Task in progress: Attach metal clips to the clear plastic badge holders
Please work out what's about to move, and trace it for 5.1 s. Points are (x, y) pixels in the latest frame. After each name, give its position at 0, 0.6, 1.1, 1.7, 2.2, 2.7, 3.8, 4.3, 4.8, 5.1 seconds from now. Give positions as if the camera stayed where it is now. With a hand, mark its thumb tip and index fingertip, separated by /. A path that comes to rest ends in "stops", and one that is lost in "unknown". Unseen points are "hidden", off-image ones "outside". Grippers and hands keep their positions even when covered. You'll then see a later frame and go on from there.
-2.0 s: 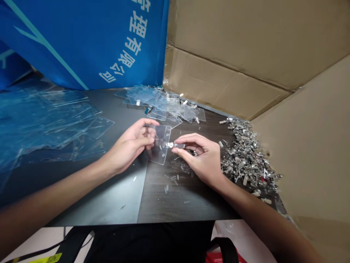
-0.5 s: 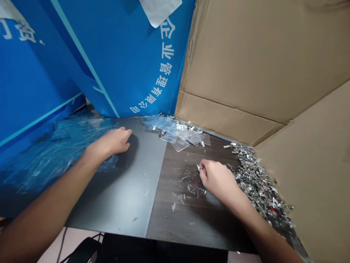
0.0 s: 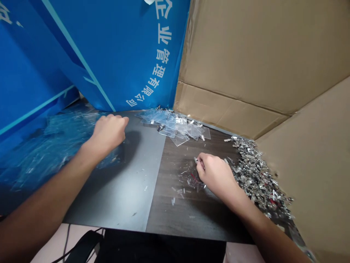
clear plastic badge holder: (130, 121) (174, 163) (173, 164) (174, 165) (170, 166) (164, 168) (171, 171) (171, 168) (170, 165) (172, 167)
metal badge clip: (197, 161) (194, 164) (191, 167) (194, 169) (192, 168) (191, 166) (186, 165) (185, 161) (181, 165) (179, 167)
left hand: (121, 131)/(126, 128) (169, 148)/(166, 148) (177, 154)/(183, 150) (176, 159)/(176, 151) (179, 165)/(169, 152) (166, 167)/(169, 153) (176, 170)/(177, 161) (176, 166)/(171, 158) (175, 163)/(171, 153) (177, 167)/(171, 155)
right hand: (201, 163)/(198, 167) (189, 164)/(179, 165) (174, 170)/(179, 164) (180, 164)/(180, 170) (180, 170)/(177, 173) (191, 170)/(188, 153) (183, 156)/(186, 157) (181, 162)/(180, 158) (173, 171)/(180, 168) (175, 169)/(177, 170)

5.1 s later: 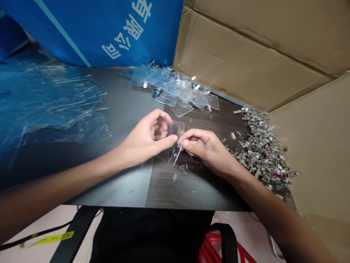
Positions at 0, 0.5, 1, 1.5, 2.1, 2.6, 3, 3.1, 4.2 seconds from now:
clear plastic badge holder: (172, 142) (172, 142) (172, 143) (168, 142) (169, 139) (170, 139) (167, 136) (167, 136) (157, 154)
metal badge clip: (182, 142) (180, 144) (179, 144) (178, 144) (182, 140) (183, 141) (187, 141) (187, 141) (172, 145)
left hand: (178, 141)/(170, 126) (178, 142)/(169, 127) (177, 141)/(169, 129) (178, 140)/(175, 124) (182, 135)/(178, 125) (180, 137)/(180, 120) (183, 141)/(176, 120) (182, 142)/(176, 120) (173, 143)/(166, 144)
right hand: (177, 144)/(179, 145) (175, 149)/(176, 152) (177, 148)/(176, 140) (179, 150)/(178, 140) (185, 147)/(187, 139) (183, 149)/(184, 137) (181, 155)/(185, 136) (180, 157)/(185, 136) (180, 138)/(178, 132)

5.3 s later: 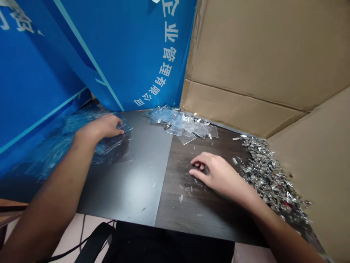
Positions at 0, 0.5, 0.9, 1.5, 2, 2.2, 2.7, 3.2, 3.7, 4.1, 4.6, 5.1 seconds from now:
clear plastic badge holder: hidden hidden hidden (177, 147) (180, 150) (183, 153) (183, 161) (178, 158) (174, 161) (177, 162) stops
right hand: (193, 169)/(193, 166) (231, 155)/(234, 156) (240, 161)/(237, 157) (230, 147)/(224, 148) (195, 158)/(187, 161) (186, 164)/(184, 171) (185, 167)/(187, 178) (193, 161)/(187, 155) (194, 154)/(192, 156) (191, 160)/(193, 154) (185, 167)/(187, 161) (185, 167)/(185, 164)

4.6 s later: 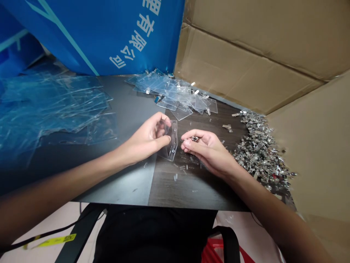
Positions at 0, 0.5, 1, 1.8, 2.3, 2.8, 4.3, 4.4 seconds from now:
metal badge clip: (193, 139) (189, 141) (185, 141) (183, 144) (186, 141) (186, 142) hidden hidden
left hand: (172, 141)/(169, 128) (175, 142)/(172, 129) (177, 142)/(173, 129) (179, 144)/(175, 130) (182, 144)/(172, 127) (181, 142)/(171, 127) (150, 82)/(146, 73) (140, 83)/(137, 73)
right hand: (179, 146)/(181, 139) (180, 145)/(180, 142) (181, 145)/(180, 138) (180, 148)/(178, 140) (180, 149)/(180, 137) (176, 155)/(182, 139) (193, 126)/(186, 126) (196, 124)/(190, 124)

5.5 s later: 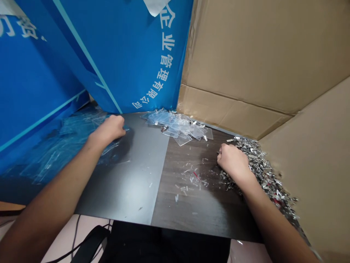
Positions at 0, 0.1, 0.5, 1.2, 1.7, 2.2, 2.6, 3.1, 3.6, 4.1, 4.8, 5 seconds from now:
clear plastic badge holder: hidden hidden (137, 121) (178, 160) (179, 163) (169, 154) (172, 163) (174, 164) (175, 163) (176, 165) (173, 162) (174, 163)
metal badge clip: hidden hidden (215, 146) (193, 164) (196, 166) (188, 160) (184, 162) (189, 165) (191, 164) (184, 166) stops
right hand: (223, 154)/(222, 153) (222, 154)/(221, 153) (215, 149)/(212, 147) (178, 167)/(182, 170) (182, 165)/(184, 175) (184, 163)/(177, 157) (180, 170)/(186, 163) (178, 174)/(184, 167) (180, 169)/(184, 161) (178, 170)/(183, 162) (180, 170)/(181, 160) (181, 167)/(182, 160)

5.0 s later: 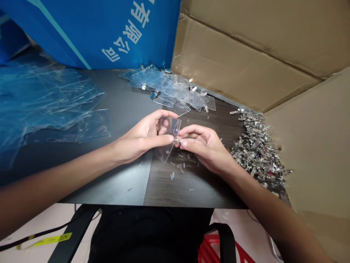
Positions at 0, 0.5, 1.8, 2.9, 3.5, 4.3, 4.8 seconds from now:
metal badge clip: (179, 141) (183, 142) (185, 147) (184, 145) (185, 142) hidden hidden
left hand: (176, 141)/(179, 119) (183, 146)/(178, 121) (184, 153)/(178, 124) (183, 151)/(175, 131) (183, 153)/(175, 125) (150, 75)/(142, 67) (106, 99)/(95, 92)
right hand: (178, 145)/(178, 135) (176, 148)/(181, 138) (184, 149)/(184, 146) (182, 148)/(182, 145) (185, 145)/(188, 142) (199, 120)/(191, 121) (223, 125)/(226, 124)

